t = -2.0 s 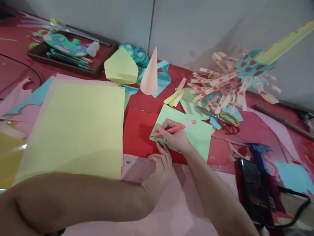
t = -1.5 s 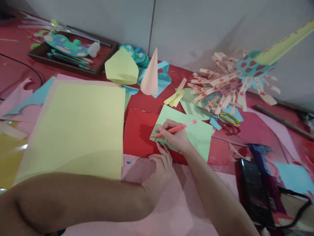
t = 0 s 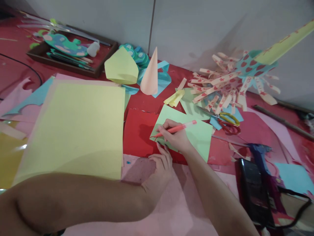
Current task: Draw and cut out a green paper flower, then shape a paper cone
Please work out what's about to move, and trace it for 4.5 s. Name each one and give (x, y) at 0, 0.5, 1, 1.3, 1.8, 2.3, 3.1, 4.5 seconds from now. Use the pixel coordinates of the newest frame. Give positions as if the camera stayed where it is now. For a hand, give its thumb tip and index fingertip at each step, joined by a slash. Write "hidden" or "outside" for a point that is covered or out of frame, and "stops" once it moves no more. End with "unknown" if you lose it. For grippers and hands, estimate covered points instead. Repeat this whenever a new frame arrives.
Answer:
right hand: (158, 127)/(168, 134) (159, 126)/(170, 133) (161, 123)/(169, 133) (159, 123)/(168, 133) (159, 123)/(169, 132) (159, 125)/(169, 133) (159, 123)/(168, 132) (162, 120)/(170, 130)

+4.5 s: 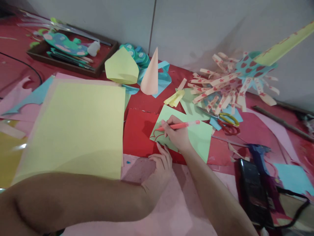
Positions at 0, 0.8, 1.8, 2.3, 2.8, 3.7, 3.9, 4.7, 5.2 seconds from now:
red marker pen: (178, 126) (181, 125) (183, 125) (183, 125) (183, 125) (184, 124) (186, 123) (189, 129) (182, 124)
left hand: (160, 162)/(163, 149) (162, 161)/(163, 148) (160, 162)/(163, 148) (161, 162)/(163, 148) (160, 162)/(164, 149) (161, 162)/(163, 148) (159, 161)/(164, 149) (162, 162)/(176, 149) (164, 164)/(176, 150)
right hand: (162, 120)/(170, 130) (164, 120)/(171, 130) (168, 120)/(175, 129) (169, 120)/(175, 129) (169, 121)/(175, 129) (169, 120)/(177, 128) (172, 116)/(177, 126) (183, 124)/(181, 118) (174, 119)/(172, 111)

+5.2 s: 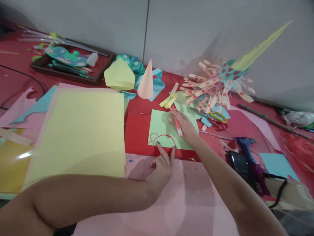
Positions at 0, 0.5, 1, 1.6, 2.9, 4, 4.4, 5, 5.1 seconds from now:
red marker pen: (178, 123) (193, 132) (179, 132) (178, 132) (177, 132) (180, 133) (181, 133) stops
left hand: (164, 160)/(173, 147) (162, 161)/(171, 148) (162, 159)/(166, 149) (162, 159)/(162, 152) stops
right hand: (170, 119)/(167, 112) (178, 120)/(171, 129) (166, 124)/(172, 134) (166, 125)/(171, 135) (165, 124)/(171, 134) (170, 123)/(174, 133) (171, 123)/(175, 133) (174, 124)/(177, 133) (174, 124)/(177, 133)

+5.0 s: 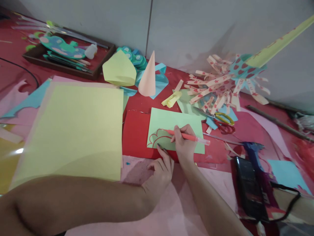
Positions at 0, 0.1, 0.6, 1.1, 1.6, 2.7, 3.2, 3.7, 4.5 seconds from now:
light green paper sheet: (176, 130) (176, 130) (176, 130) (176, 130) (176, 130) (169, 130) (162, 134) stops
red marker pen: (187, 136) (187, 136) (189, 139) (190, 140) (190, 139) (193, 149) (194, 137) (189, 137) (185, 137)
left hand: (162, 163)/(162, 153) (163, 163)/(162, 153) (162, 162)/(162, 153) (162, 162)/(163, 153) (162, 161)/(162, 153) (167, 167)/(173, 153) (166, 168)/(171, 153) (168, 169)/(171, 154) (170, 169)/(171, 154)
right hand: (176, 125)/(179, 136) (176, 125)/(179, 136) (178, 128)/(182, 139) (179, 130)/(183, 141) (178, 128)/(182, 139) (184, 142)/(183, 139) (182, 134)/(179, 131) (179, 126)/(177, 134) (173, 129)/(178, 140)

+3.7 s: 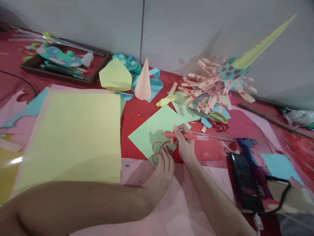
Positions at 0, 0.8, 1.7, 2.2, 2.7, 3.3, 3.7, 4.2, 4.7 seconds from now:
right hand: (174, 127)/(173, 134) (169, 130)/(175, 140) (169, 130)/(176, 140) (169, 130)/(175, 140) (170, 129)/(175, 138) (170, 128)/(175, 138) (172, 127)/(176, 138) (173, 127)/(177, 138) (176, 128)/(180, 138)

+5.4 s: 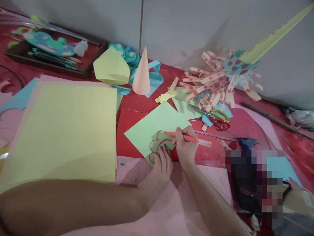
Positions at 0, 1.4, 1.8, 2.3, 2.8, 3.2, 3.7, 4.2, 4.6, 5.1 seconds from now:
red marker pen: (188, 138) (193, 140) (203, 143) (183, 147) (185, 138) (198, 138) (191, 135) stops
left hand: (165, 168)/(167, 152) (166, 167)/(167, 152) (165, 168)/(168, 152) (169, 170)/(176, 154) (176, 172)/(174, 151) (176, 170)/(172, 149) stops
right hand: (178, 127)/(182, 139) (181, 131)/(187, 142) (193, 130)/(188, 132) (177, 141)/(172, 138) (175, 134)/(172, 133) (189, 124)/(177, 135) (177, 125)/(182, 136) stops

